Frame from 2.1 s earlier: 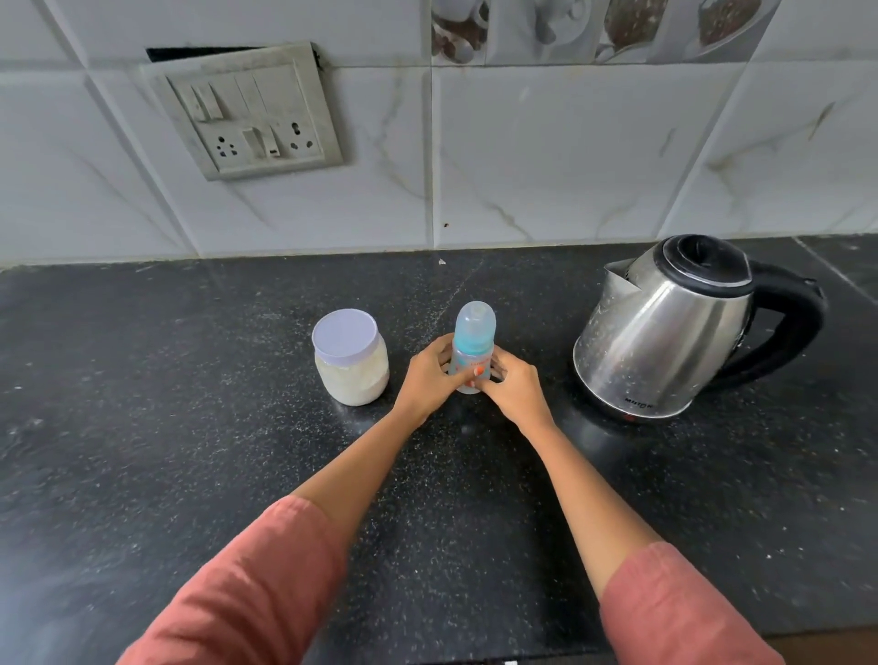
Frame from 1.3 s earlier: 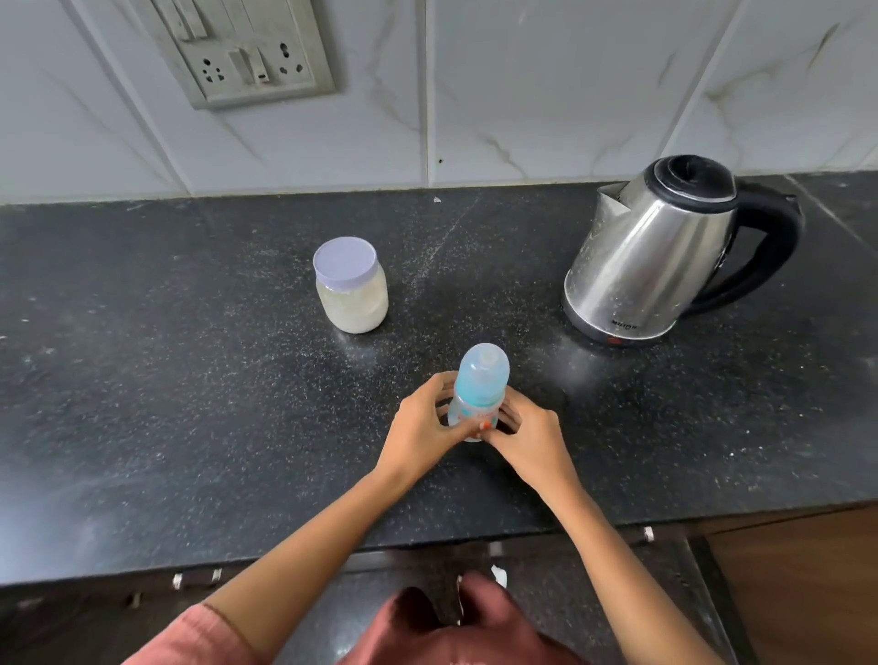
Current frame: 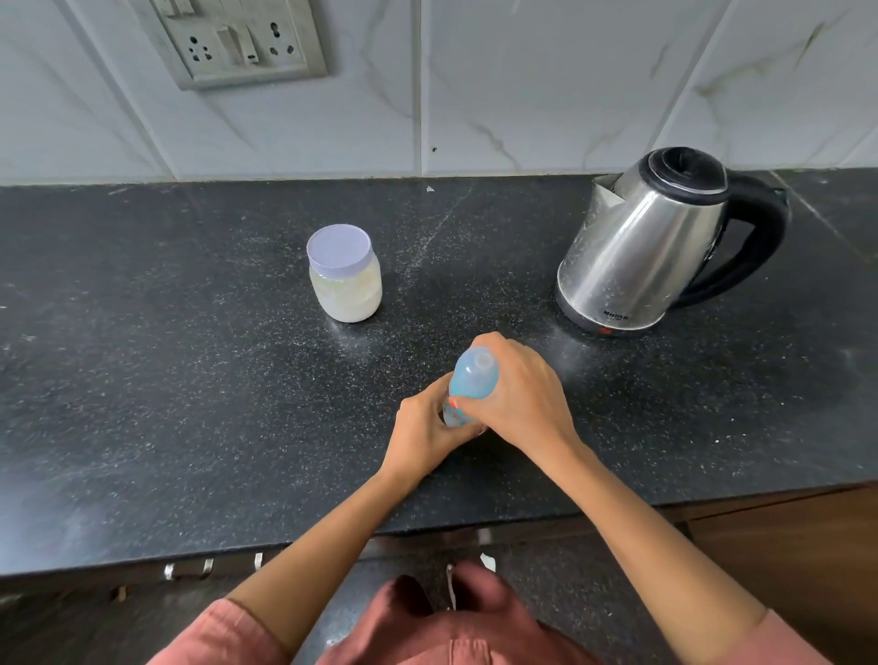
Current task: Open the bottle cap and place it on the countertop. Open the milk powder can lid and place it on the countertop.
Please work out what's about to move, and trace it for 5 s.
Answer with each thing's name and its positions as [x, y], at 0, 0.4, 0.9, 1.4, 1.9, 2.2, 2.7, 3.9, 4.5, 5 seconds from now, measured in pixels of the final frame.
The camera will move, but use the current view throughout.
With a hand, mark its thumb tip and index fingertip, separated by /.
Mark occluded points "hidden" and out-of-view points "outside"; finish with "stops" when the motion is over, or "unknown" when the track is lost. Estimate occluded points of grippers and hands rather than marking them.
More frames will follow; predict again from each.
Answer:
blue bottle cap with clear dome: [473, 374] [474, 382] [472, 388] [473, 389] [478, 379] [523, 347] [575, 390] hidden hidden [562, 392]
clear milk powder jar: [346, 284] [346, 284] [346, 284] [346, 284] [346, 284] [346, 284] [346, 284] [346, 285] [348, 294] [347, 364]
round lavender jar lid: [339, 248] [339, 248] [339, 248] [339, 248] [339, 248] [339, 248] [339, 248] [338, 248] [341, 258] [338, 328]
left hand: [483, 424]/[475, 391] [489, 424]/[475, 387] [486, 427]/[472, 390] [487, 426]/[474, 385] [485, 428]/[472, 378] [486, 429]/[472, 373] [483, 429]/[472, 377] [360, 310]/[308, 264] [365, 311]/[322, 255] [364, 392]/[324, 315]
right hand: [452, 394]/[470, 349] [475, 418]/[440, 373] [476, 408]/[444, 386] [478, 404]/[445, 383] [490, 384]/[448, 356] [522, 360]/[496, 317] [568, 401]/[566, 362] [366, 300]/[375, 241] [354, 313]/[359, 250] [350, 389]/[359, 304]

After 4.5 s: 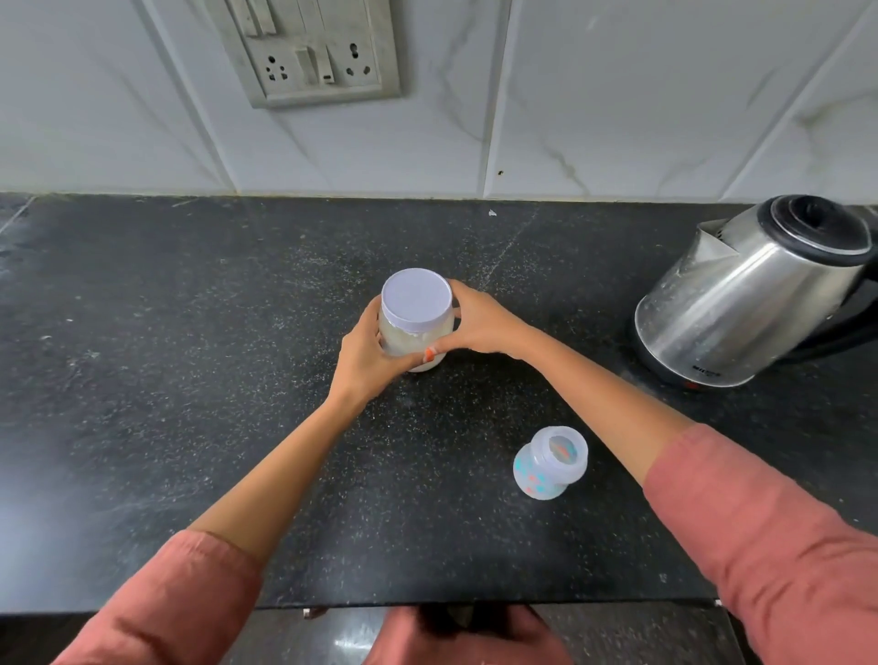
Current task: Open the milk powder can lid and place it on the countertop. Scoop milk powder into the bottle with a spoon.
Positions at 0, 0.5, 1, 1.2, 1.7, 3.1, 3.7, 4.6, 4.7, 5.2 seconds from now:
clear milk powder jar: [416, 332] [417, 424] [411, 477] [411, 477] [401, 482] [405, 484] [409, 479] [412, 460] stops
round lavender jar lid: [416, 298] [418, 385] [412, 445] [412, 445] [406, 446] [407, 451] [409, 450] [422, 368] [422, 371] [423, 380]
left hand: [435, 352]/[392, 288] [438, 449]/[398, 360] [433, 503]/[395, 415] [434, 503]/[396, 413] [452, 504]/[408, 406] [449, 503]/[419, 418] [448, 504]/[410, 412] [447, 499]/[414, 406] stops
right hand: [424, 355]/[429, 284] [424, 446]/[433, 348] [408, 503]/[428, 396] [407, 511]/[428, 400] [365, 471]/[406, 382] [412, 490]/[365, 411] [423, 480]/[366, 405] [423, 396]/[406, 338] [422, 402]/[407, 343] [424, 364]/[415, 330]

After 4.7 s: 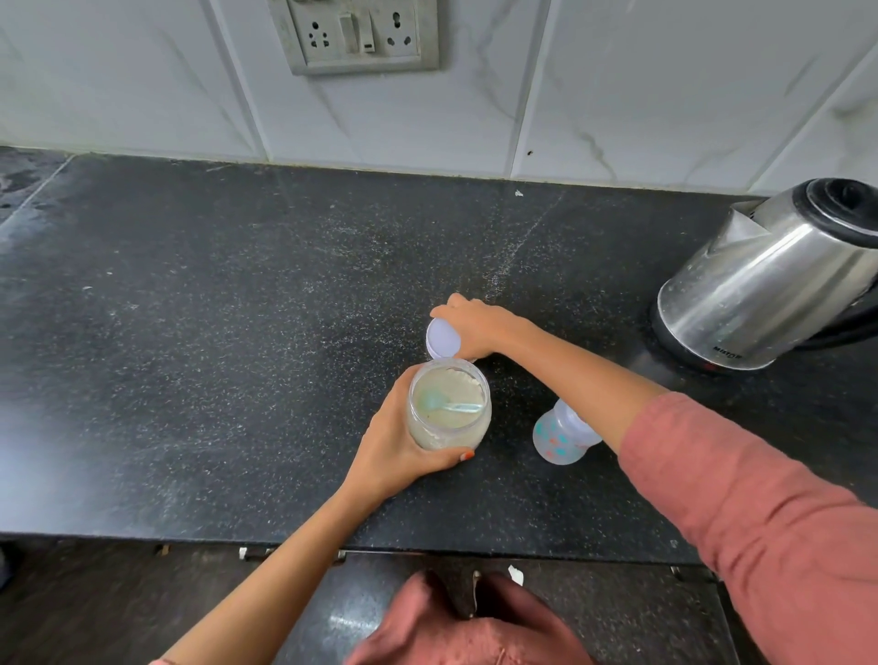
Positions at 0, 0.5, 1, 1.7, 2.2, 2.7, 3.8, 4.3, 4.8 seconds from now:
small light blue scoop: [449, 404] [449, 404] [442, 405] [445, 388] [463, 413] [449, 405] hidden [460, 420] [462, 416]
right hand: [446, 368]/[434, 312] [455, 327]/[446, 295] [448, 396]/[450, 382] [477, 382]/[480, 379] [479, 368]/[487, 391] [464, 382]/[459, 391] [460, 408]/[461, 412] [453, 410]/[453, 408] [458, 401]/[459, 397]

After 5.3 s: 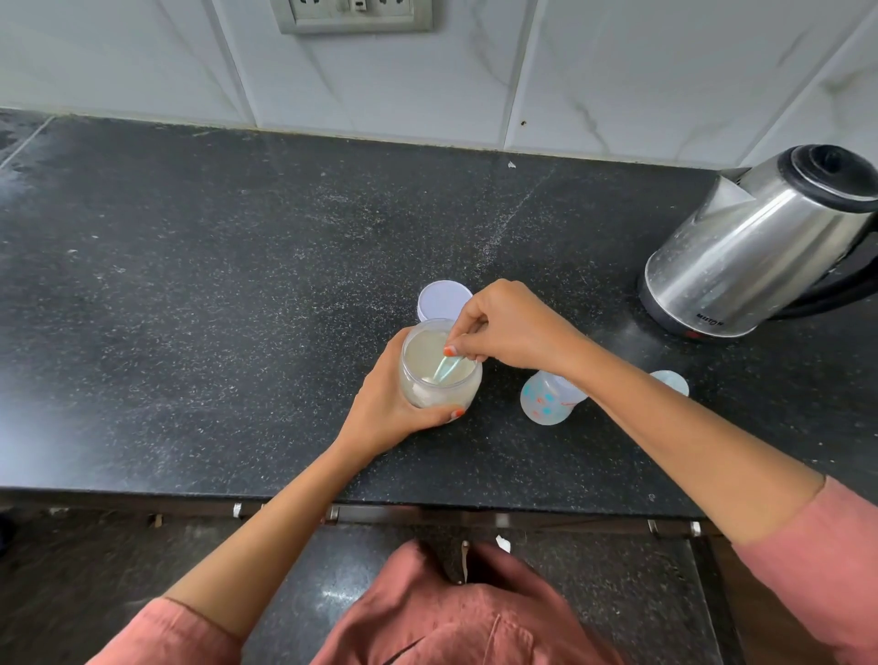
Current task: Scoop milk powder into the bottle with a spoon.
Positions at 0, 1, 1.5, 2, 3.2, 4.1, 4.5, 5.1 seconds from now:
clear printed baby bottle: [551, 394] [551, 394] [551, 394] [551, 394] [556, 387] [493, 438] [419, 429] [377, 370]
small light blue scoop: [444, 367] [450, 378] [452, 364] [461, 346] [461, 342] [459, 347] [452, 344] [470, 323]
left hand: [464, 411]/[435, 327] [465, 412]/[439, 330] [465, 412]/[438, 330] [464, 417]/[417, 322] [582, 410]/[543, 355] [520, 465]/[497, 406] [457, 461]/[423, 396] [406, 399]/[382, 340]
right hand: [443, 351]/[449, 349] [446, 365]/[446, 362] [469, 338]/[470, 339] [487, 324]/[485, 322] [489, 320]/[484, 318] [488, 325]/[483, 325] [482, 324]/[478, 323] [504, 307]/[500, 304]

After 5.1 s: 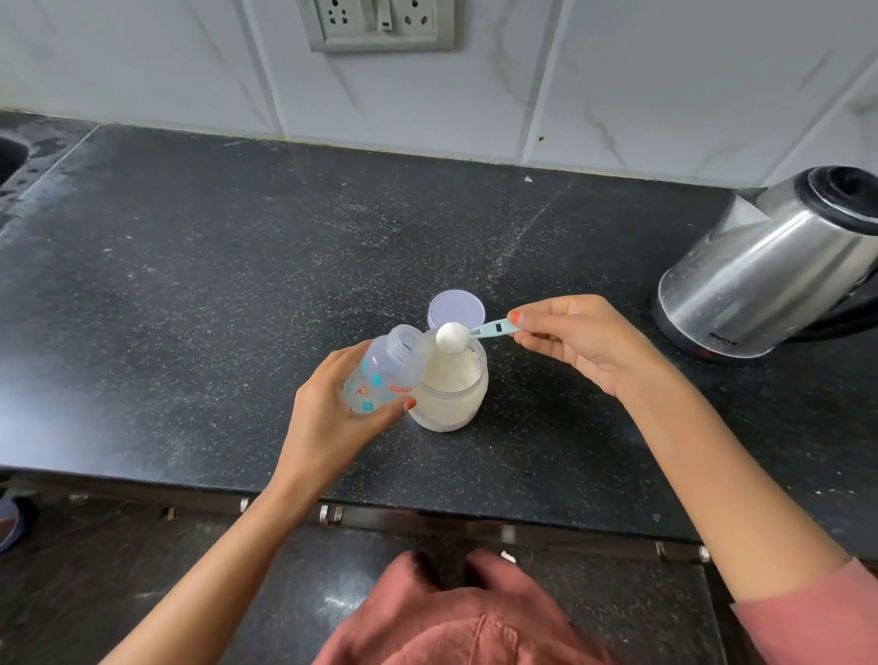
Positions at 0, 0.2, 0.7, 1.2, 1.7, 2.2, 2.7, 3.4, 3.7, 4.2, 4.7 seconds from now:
clear printed baby bottle: [383, 373] [389, 368] [396, 366] [400, 368] [405, 369] [409, 365] [411, 366] [413, 375] [414, 378] [406, 382] [390, 386]
small light blue scoop: [476, 332] [480, 316] [457, 317] [453, 327] [448, 332] [452, 330] [454, 328] [473, 321] [463, 338] [484, 338] [446, 369]
left hand: [410, 404]/[389, 344] [415, 396]/[397, 336] [424, 395]/[403, 338] [430, 393]/[409, 339] [438, 392]/[417, 341] [440, 388]/[424, 338] [443, 390]/[427, 343] [446, 399]/[427, 345] [447, 403]/[429, 347] [438, 407]/[418, 346] [423, 411]/[397, 352]
right hand: [509, 317]/[506, 314] [516, 303]/[514, 299] [495, 299]/[492, 297] [485, 317]/[478, 314] [479, 342]/[482, 343] [490, 345]/[492, 341] [491, 346]/[492, 346] [519, 324]/[520, 319] [503, 359]/[505, 356] [524, 334]/[522, 329] [450, 346]/[448, 343]

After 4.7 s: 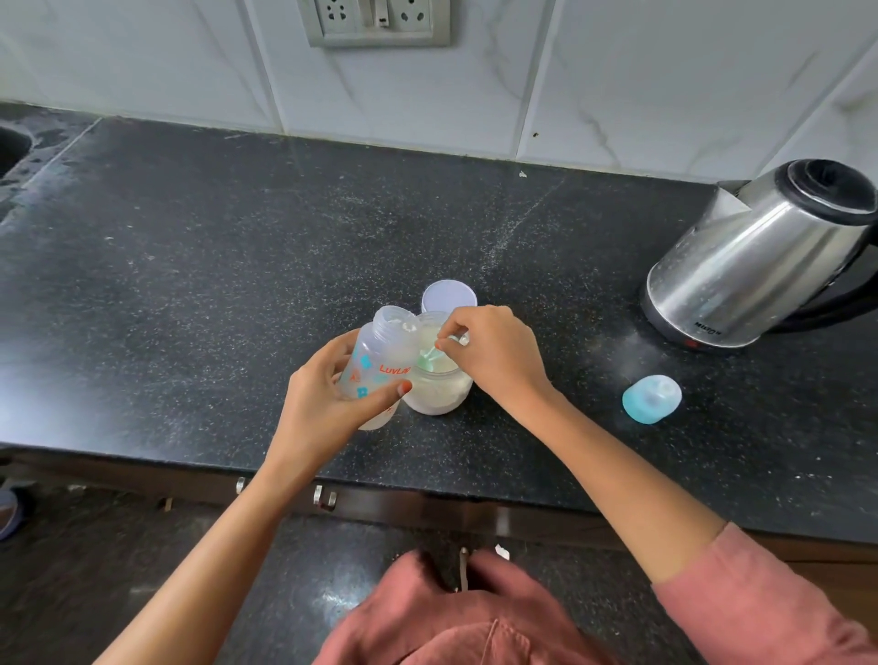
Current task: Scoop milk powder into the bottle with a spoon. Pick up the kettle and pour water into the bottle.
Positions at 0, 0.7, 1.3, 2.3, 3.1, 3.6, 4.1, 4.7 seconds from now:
clear printed baby bottle: [379, 362] [399, 348] [551, 314] [634, 281] [623, 269] [580, 274] [567, 279] [568, 284]
steel electric kettle with black handle: [763, 256] [763, 256] [763, 256] [763, 256] [775, 242] [763, 229] [754, 221] [744, 232]
left hand: [410, 387]/[387, 333] [431, 373]/[409, 316] [580, 346]/[557, 289] [644, 306]/[642, 260] [635, 294]/[630, 247] [599, 295]/[580, 252] [583, 304]/[570, 258] [581, 308]/[568, 260]
right hand: [440, 329]/[438, 327] [473, 324]/[470, 318] [597, 323]/[593, 316] outside outside [857, 191]/[873, 149] [841, 167]/[817, 137] [779, 199]/[798, 151]

